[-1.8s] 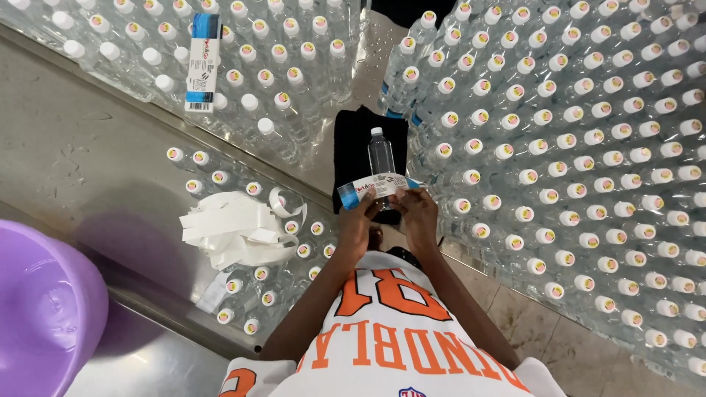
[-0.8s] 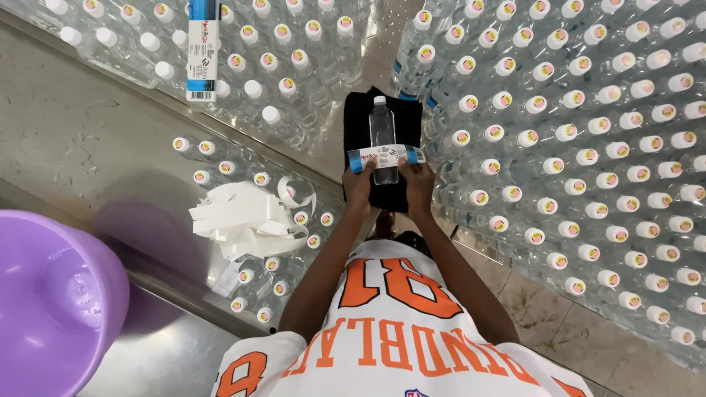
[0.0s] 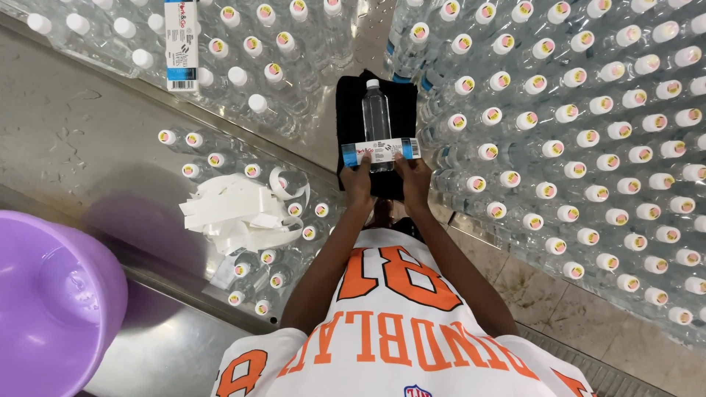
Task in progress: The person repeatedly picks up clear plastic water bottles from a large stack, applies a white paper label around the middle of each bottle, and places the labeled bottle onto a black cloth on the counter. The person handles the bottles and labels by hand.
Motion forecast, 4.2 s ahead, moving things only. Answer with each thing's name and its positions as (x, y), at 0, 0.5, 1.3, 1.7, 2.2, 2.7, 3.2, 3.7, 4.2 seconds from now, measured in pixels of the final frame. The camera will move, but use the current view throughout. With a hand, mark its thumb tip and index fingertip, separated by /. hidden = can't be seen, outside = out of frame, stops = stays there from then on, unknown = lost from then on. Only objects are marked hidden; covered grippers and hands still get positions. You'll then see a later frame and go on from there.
clear water bottle with white cap: (377, 125) (377, 125) (376, 136) (342, 162) (295, 218) (309, 218) (433, 225) (432, 221) (400, 216)
white printed label with blue ends: (381, 150) (380, 151) (379, 151) (377, 170) (359, 180) (366, 196) (401, 170) (411, 187) (398, 191)
left hand: (373, 153)/(367, 153) (367, 158)/(361, 159) (370, 156)/(368, 163) (333, 153)/(306, 130) (332, 141)/(310, 132) (334, 147)/(318, 134) (424, 195)/(392, 157) (428, 196)/(406, 160) (419, 207)/(397, 172)
right hand: (395, 152)/(399, 158) (395, 155)/(399, 159) (376, 157)/(402, 151) (378, 193)/(406, 142) (353, 200)/(363, 164) (380, 199)/(378, 169) (436, 157)/(469, 132) (416, 188)/(449, 137) (418, 191)/(437, 145)

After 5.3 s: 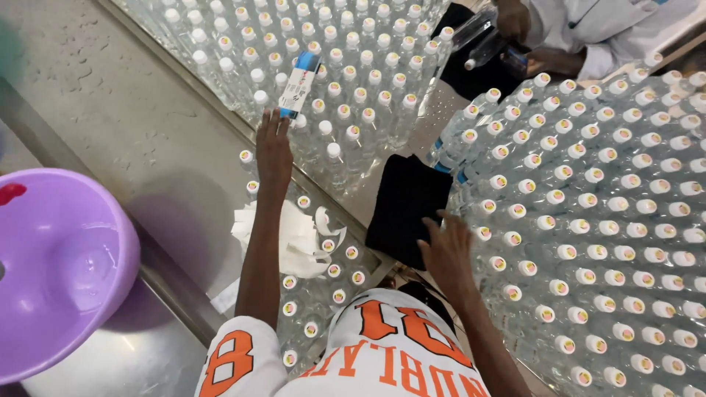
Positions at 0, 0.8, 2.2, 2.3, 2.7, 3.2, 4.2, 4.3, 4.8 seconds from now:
clear water bottle with white cap: (402, 121) (405, 119) (406, 214) (413, 208) (400, 210) (403, 218) (397, 197) (400, 198) (406, 206)
white printed label with blue ends: (298, 85) (293, 89) (386, 178) (387, 177) (387, 176) (381, 187) (422, 200) (423, 202) (384, 185)
left hand: (284, 140)/(286, 120) (285, 125)/(283, 121) (349, 203)/(344, 198) (350, 203)/(346, 198) (356, 203)/(348, 193) (353, 214)/(347, 203) (369, 232)/(365, 217) (370, 232)/(366, 219) (356, 214)/(349, 206)
right hand: (424, 242)/(427, 220) (392, 128)/(412, 112) (399, 212)/(420, 198) (405, 209)/(426, 195) (401, 211)/(424, 200) (391, 217)/(401, 205) (365, 242)/(378, 233) (372, 233)/(387, 224) (395, 216)/(415, 206)

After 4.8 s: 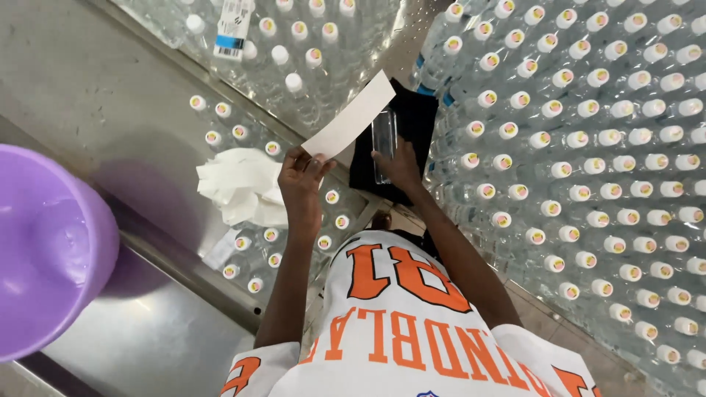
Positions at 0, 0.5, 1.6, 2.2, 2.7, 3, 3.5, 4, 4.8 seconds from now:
white printed label with blue ends: (351, 119) (393, 95) (370, 117) (394, 146) (397, 151) (409, 155) (394, 151) (401, 149) (401, 156)
left hand: (322, 157)/(314, 149) (356, 133)/(347, 122) (341, 147)/(334, 137) (379, 147)/(374, 135) (394, 144)/(391, 137) (407, 147)/(408, 135) (373, 136)/(368, 123) (389, 138)/(379, 123) (392, 145)/(401, 144)
right hand: (373, 153)/(395, 139) (381, 148)/(398, 136) (384, 158)/(403, 136) (382, 157)/(389, 130) (393, 157)/(397, 140) (409, 143)/(409, 138) (411, 154)/(414, 162) (419, 144)/(418, 145) (408, 153)/(403, 155)

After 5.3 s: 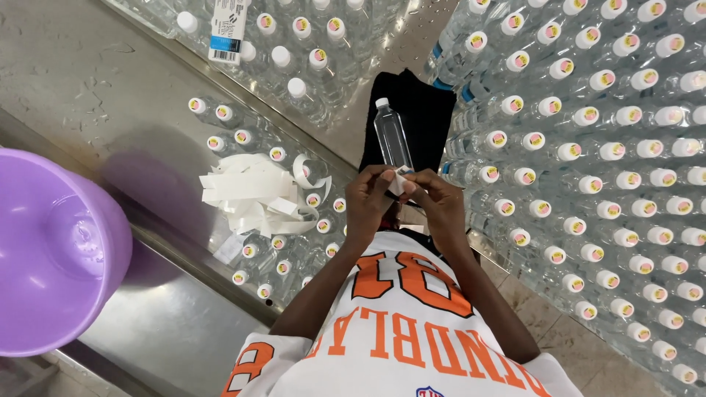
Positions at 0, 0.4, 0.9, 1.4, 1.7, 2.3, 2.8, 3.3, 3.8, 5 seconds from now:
clear water bottle with white cap: (393, 139) (393, 139) (393, 139) (393, 139) (393, 139) (393, 139) (393, 139) (393, 139) (393, 139) (364, 152)
white printed label with blue ends: (398, 182) (415, 161) (453, 161) (407, 178) (388, 183) (402, 168) (401, 170) (401, 171) (401, 171) (405, 181)
white backing paper strip: hidden (323, 162) (243, 192) stops
left hand: (388, 169)/(395, 169) (280, 162)/(284, 161) (190, 197)/(178, 197) (401, 194)/(389, 163) (385, 178)/(384, 153) (409, 208)/(406, 200) (390, 178)/(389, 187) (389, 179)/(389, 183) (391, 179)/(391, 185) (360, 140)/(339, 114)
right hand: (406, 183)/(403, 178) (467, 173)/(463, 165) (472, 172)/(467, 163) (423, 159)/(418, 138) (414, 172)/(423, 146) (419, 165)/(421, 177) (418, 165)/(419, 182) (416, 162)/(418, 181) (417, 165)/(420, 183) (400, 199)/(436, 150)

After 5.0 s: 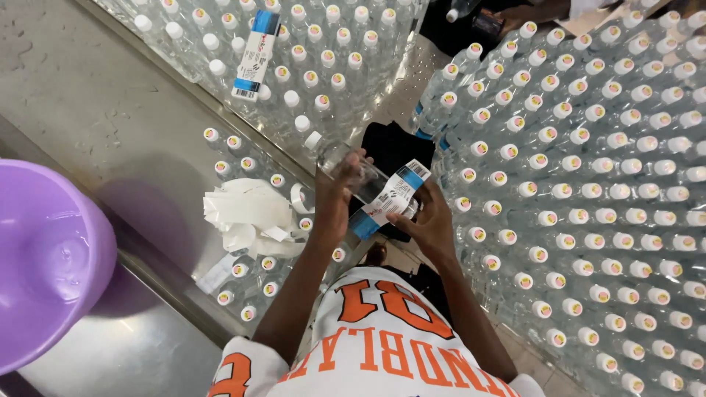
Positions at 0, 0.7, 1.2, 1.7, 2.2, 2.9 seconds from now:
clear water bottle with white cap: (356, 174) (360, 189) (425, 203) (501, 201) (470, 224) (501, 161)
white printed label with blue ends: (390, 200) (383, 205) (411, 204) (439, 184) (431, 228) (457, 166)
left hand: (355, 159)/(338, 142) (376, 174)/(359, 161) (441, 215)/(409, 146) (450, 230)/(450, 199) (436, 240)/(433, 205) (416, 185)/(413, 149)
right hand: (386, 214)/(417, 176) (386, 213)/(392, 178) (403, 222)/(440, 174) (522, 200)/(538, 191) (475, 229)/(501, 200) (501, 170)/(533, 137)

